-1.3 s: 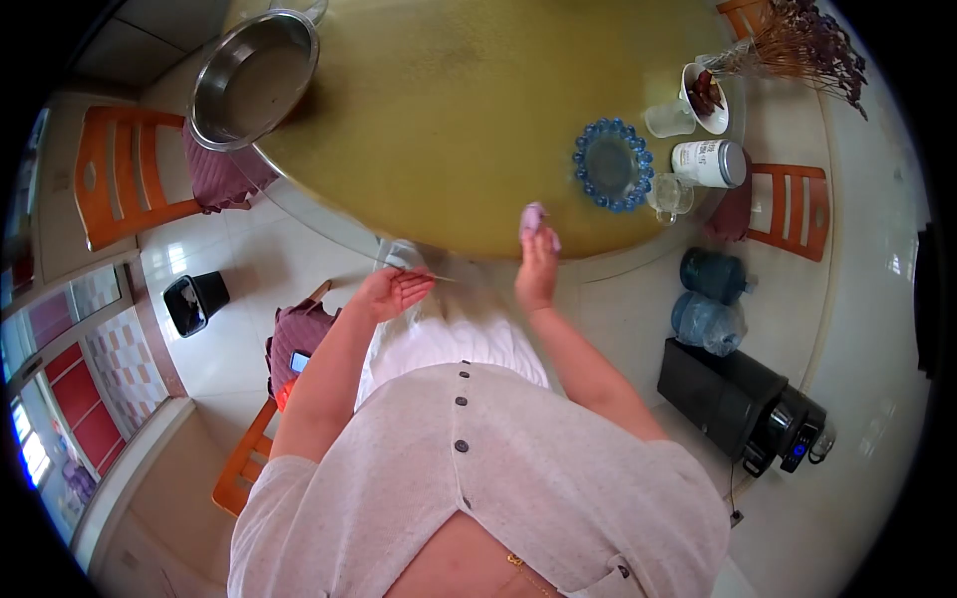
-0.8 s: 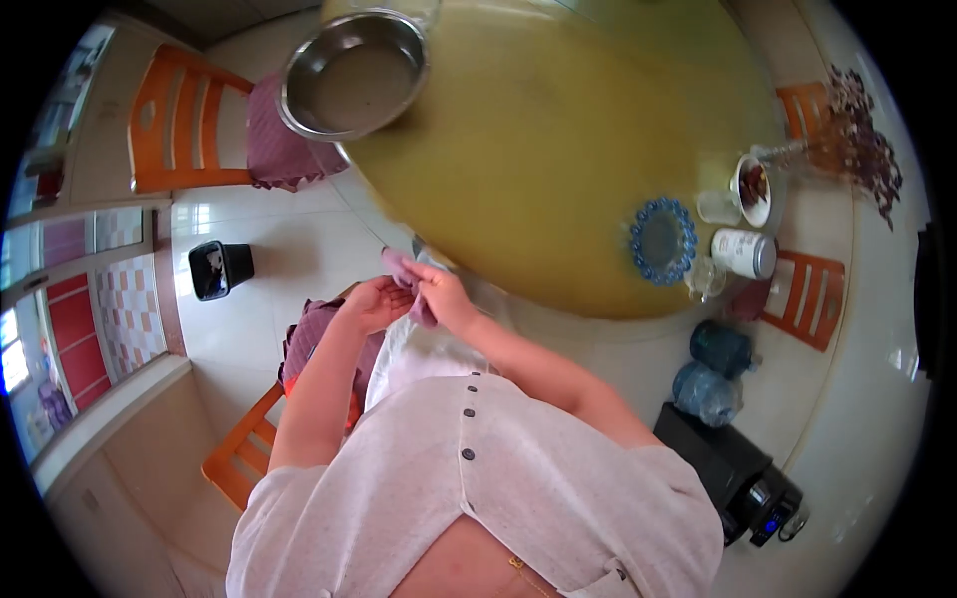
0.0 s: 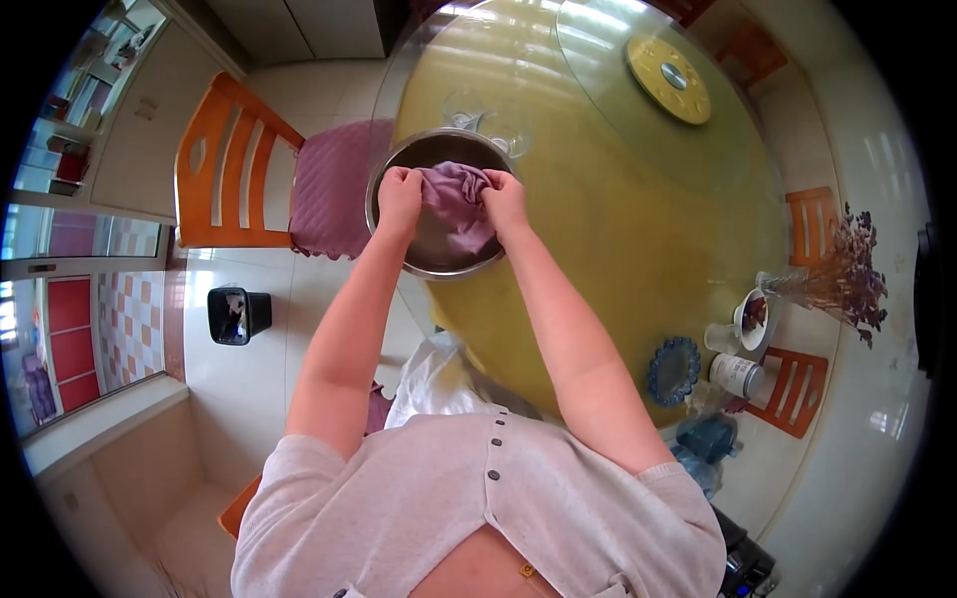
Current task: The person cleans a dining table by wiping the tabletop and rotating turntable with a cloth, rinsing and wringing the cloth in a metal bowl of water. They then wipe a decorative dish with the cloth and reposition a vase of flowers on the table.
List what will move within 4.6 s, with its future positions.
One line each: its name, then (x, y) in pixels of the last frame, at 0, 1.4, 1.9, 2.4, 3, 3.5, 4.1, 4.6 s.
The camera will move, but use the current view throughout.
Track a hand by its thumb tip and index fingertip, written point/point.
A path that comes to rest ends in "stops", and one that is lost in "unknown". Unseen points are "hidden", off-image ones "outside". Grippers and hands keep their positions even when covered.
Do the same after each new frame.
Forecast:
pinkish-purple cloth: (458, 202) (433, 203) (434, 193) (439, 177) (449, 174) (445, 185) (516, 201) (617, 320)
left hand: (423, 173)/(423, 179) (423, 182)/(444, 195) (439, 184)/(452, 182) (443, 169)/(452, 170) (450, 177)/(462, 173) (452, 183)/(462, 192) (495, 189)/(480, 195) (575, 322)/(570, 310)
right hand: (480, 187)/(477, 168) (430, 203)/(436, 204) (439, 193)/(438, 180) (456, 165)/(447, 163) (461, 162)/(444, 175) (456, 167)/(437, 178) (542, 182)/(533, 179) (655, 306)/(650, 298)

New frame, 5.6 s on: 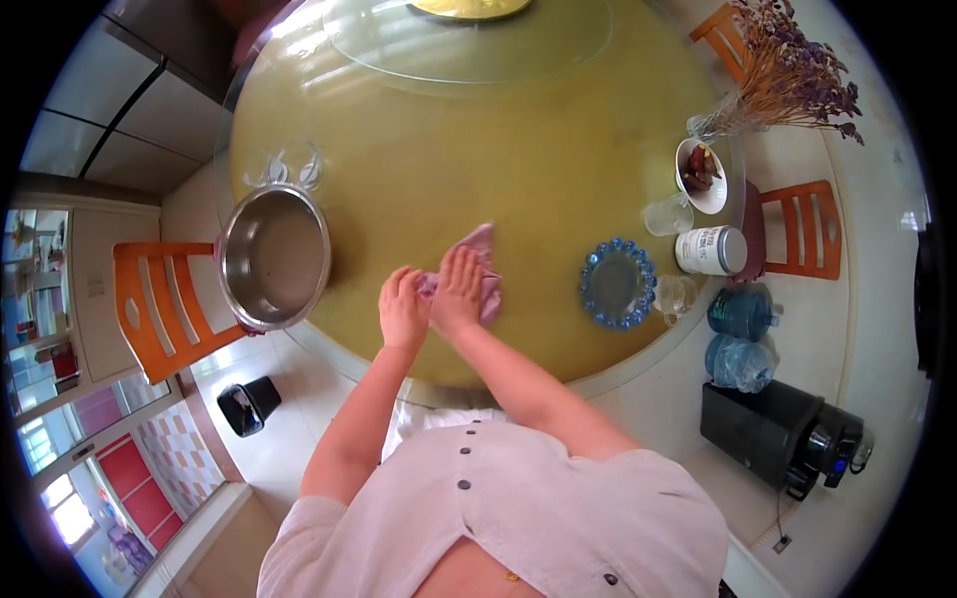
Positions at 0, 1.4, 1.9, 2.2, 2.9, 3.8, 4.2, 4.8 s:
pinkish-purple cloth: (470, 275) (545, 201) (511, 115) (564, 96) (463, 128) (494, 124) (492, 117) (497, 124)
right hand: (428, 287)/(462, 252) (519, 205)/(546, 177) (478, 118)/(499, 91) (536, 91)/(559, 76) (436, 148)/(446, 112) (493, 120)/(490, 117) (504, 102)/(500, 100) (505, 110)/(504, 112)

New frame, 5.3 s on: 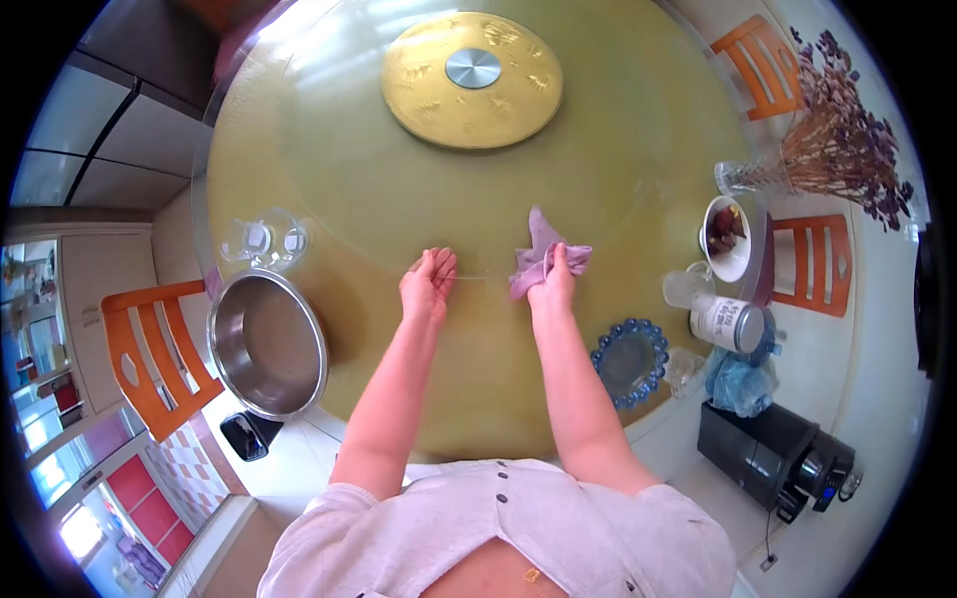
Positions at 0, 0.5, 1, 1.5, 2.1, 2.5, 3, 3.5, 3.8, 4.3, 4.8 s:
pinkish-purple cloth: (543, 256) (493, 269) (527, 255) (489, 216) (650, 164) (547, 190) (528, 267) (580, 147) (511, 188) (542, 234) (567, 261)
glass turntable with gold center: (473, 70) (477, 72) (478, 72) (487, 62) (496, 47) (495, 47) (493, 53) (502, 52) (503, 56) (497, 72) (512, 81)
left hand: (426, 251)/(436, 249) (441, 250)/(452, 250) (445, 253)/(460, 253) (437, 250)/(452, 250) (440, 225)/(457, 227) (448, 224)/(464, 226) (469, 233)/(482, 234) (471, 237)/(484, 237) (474, 244)/(488, 244) (488, 260)/(501, 261) (522, 273)/(534, 274)
right hand: (560, 244)/(558, 243) (502, 253)/(496, 252) (486, 282)/(514, 242) (470, 256)/(473, 222) (634, 155)/(653, 141) (513, 208)/(528, 174) (519, 282)/(532, 262) (618, 156)/(599, 125) (547, 184)/(521, 161) (582, 239)/(562, 209) (579, 269)/(576, 261)

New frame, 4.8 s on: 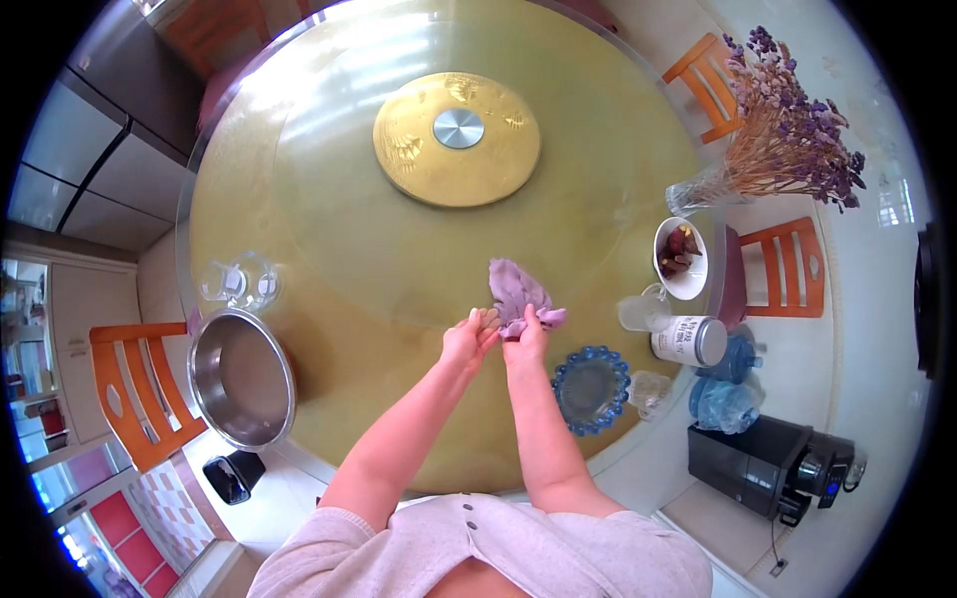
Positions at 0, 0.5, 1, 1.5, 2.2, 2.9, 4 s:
pinkish-purple cloth: (519, 296) (515, 324) (455, 302) (481, 306) (455, 255) (426, 149) (416, 123)
glass turntable with gold center: (458, 130) (469, 143) (468, 148) (470, 155) (464, 168) stops
left hand: (474, 310)/(487, 310) (436, 320)/(442, 329) (407, 318)/(414, 319) (430, 343)/(437, 342) (429, 359)/(436, 359) (420, 363)/(428, 365) (420, 369)/(427, 370)
right hand: (531, 302)/(528, 296) (520, 331)/(519, 326) (434, 350)/(444, 301) (456, 351)/(473, 298) (427, 298)/(449, 233) (388, 158)/(442, 125) (393, 138)/(412, 104)

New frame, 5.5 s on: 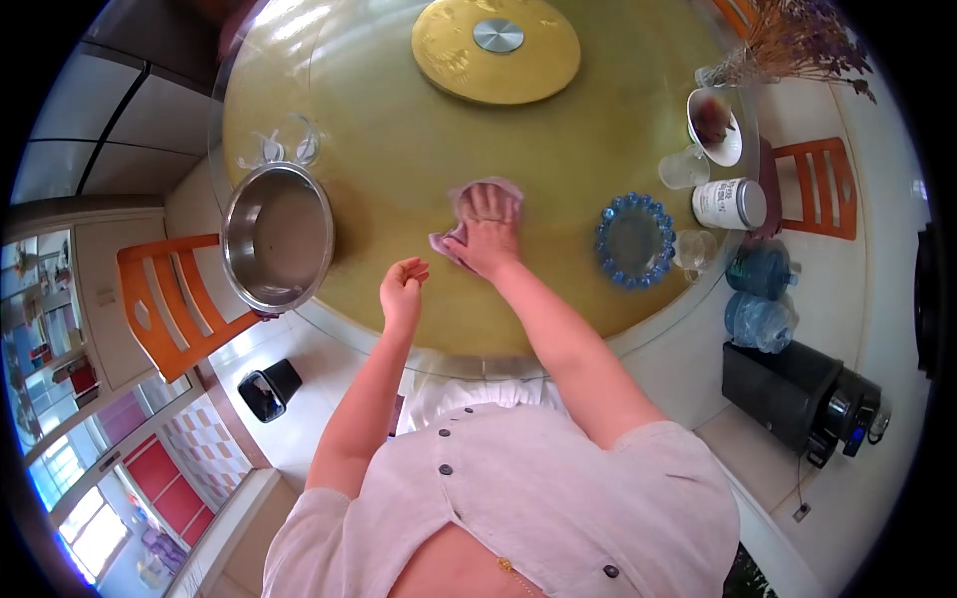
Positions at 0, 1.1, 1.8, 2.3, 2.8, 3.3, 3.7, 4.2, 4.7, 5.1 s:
pinkish-purple cloth: (481, 212) (462, 232) (561, 302) (585, 292) (598, 291) (611, 306) (657, 275) (566, 213) (570, 237) (539, 220)
blue glass dish with beaded rim: (636, 241) (636, 241) (636, 241) (636, 241) (636, 241) (633, 239) (616, 241) (584, 221) (539, 227) (555, 221)
left hand: (411, 281)/(418, 261) (414, 304)/(418, 285) (499, 310)/(509, 294) (596, 345)/(605, 309) (612, 332)/(628, 308) (605, 251)/(586, 250) (585, 258)/(571, 249) (551, 238)/(546, 234) (508, 238)/(502, 234) (517, 232)/(510, 232)
right hand: (448, 237)/(470, 192) (431, 264)/(445, 222) (528, 312)/(555, 284) (588, 338)/(584, 300) (606, 331)/(604, 297) (623, 318)/(618, 305) (664, 284)/(657, 264) (556, 256)/(544, 222) (579, 263)/(576, 245) (542, 270)/(516, 233)

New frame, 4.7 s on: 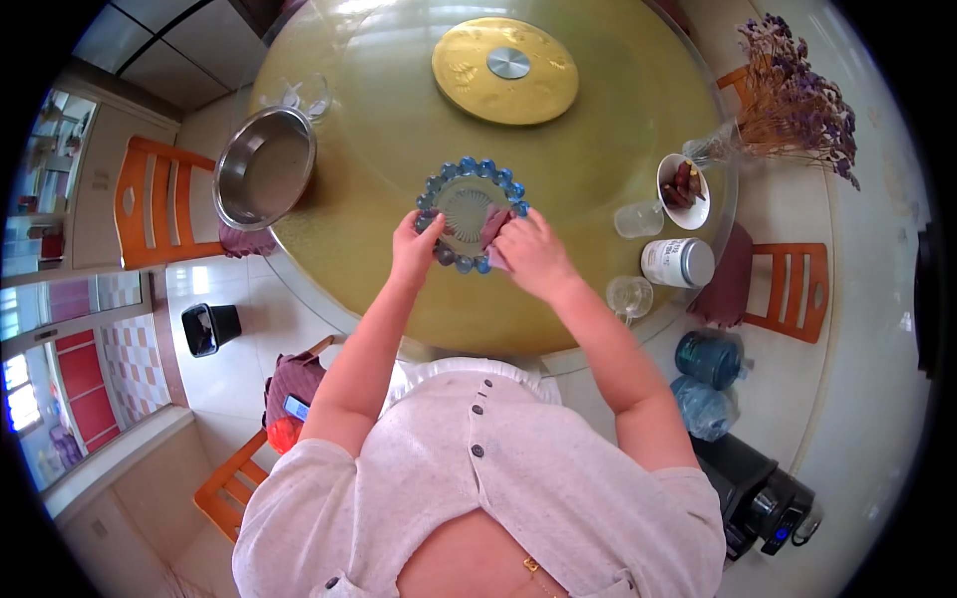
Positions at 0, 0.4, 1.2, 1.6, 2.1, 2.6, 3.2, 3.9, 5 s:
pinkish-purple cloth: (498, 232) (472, 207) (507, 211) (470, 249) (494, 222) (465, 228) (470, 266) (447, 290) (520, 243)
blue glass dish with beaded rim: (471, 214) (487, 213) (478, 211) (482, 228) (488, 247) (498, 237) (471, 232) (452, 215) (453, 217)
left hand: (442, 216)/(441, 214) (451, 213)/(448, 215) (448, 221)/(442, 208) (446, 237)/(443, 228) (455, 254)/(455, 240) (462, 248)/(460, 235) (437, 252)/(438, 231) (419, 230)/(421, 208) (419, 234)/(418, 211)
right hand: (500, 257)/(501, 241) (462, 250)/(449, 213) (496, 234)/(500, 212) (462, 286)/(463, 265) (486, 227)/(489, 222) (469, 233)/(465, 217) (470, 288)/(473, 276) (460, 299)/(456, 290) (515, 241)/(516, 234)

